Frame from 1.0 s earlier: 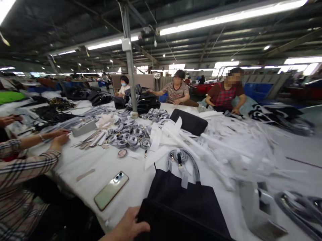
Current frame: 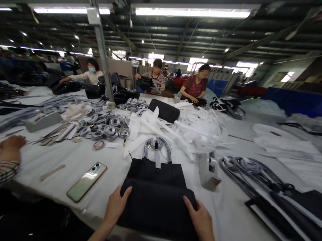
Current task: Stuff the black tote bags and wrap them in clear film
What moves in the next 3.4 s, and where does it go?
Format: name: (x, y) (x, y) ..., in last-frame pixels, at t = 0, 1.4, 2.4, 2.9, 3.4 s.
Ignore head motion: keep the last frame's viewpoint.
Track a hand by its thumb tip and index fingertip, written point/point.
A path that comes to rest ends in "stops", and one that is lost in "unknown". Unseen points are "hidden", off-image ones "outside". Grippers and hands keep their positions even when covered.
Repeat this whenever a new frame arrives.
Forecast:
black tote bag: (157, 195) (155, 184) (155, 182) (157, 179) (157, 183)
left hand: (130, 184)/(128, 188) (141, 159)/(141, 160) (140, 160)/(142, 159) (132, 157)/(134, 158) (133, 165)/(134, 164)
right hand: (187, 194)/(190, 198) (157, 190)/(159, 179) unknown

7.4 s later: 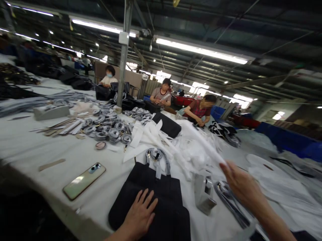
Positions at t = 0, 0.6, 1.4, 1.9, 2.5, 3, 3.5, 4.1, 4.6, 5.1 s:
black tote bag: (151, 204) (146, 197) (145, 190) (147, 195) (149, 202) (143, 207) (140, 201) (143, 201) (143, 203) (151, 214)
translucent white wrapping strip: (205, 145) (142, 180) hidden hidden hidden outside (217, 238) (216, 238) (228, 240) hidden
left hand: (151, 212)/(159, 199) (153, 211)/(156, 194) (159, 211)/(151, 194) unknown
right hand: (225, 168)/(225, 166) (157, 187)/(154, 184) (153, 201)/(159, 201) unknown

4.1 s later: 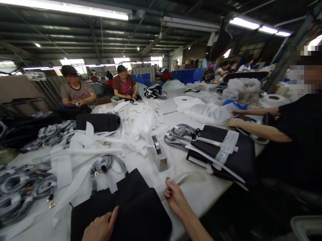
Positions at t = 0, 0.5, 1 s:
black tote bag: (122, 213) (121, 215) (123, 222)
translucent white wrapping strip: (174, 182) (179, 177) hidden
left hand: (105, 226)/(118, 207) (104, 224)/(119, 206) (115, 201)/(110, 214)
right hand: (166, 180)/(168, 181) (181, 168)/(185, 170) (142, 190)/(142, 178)

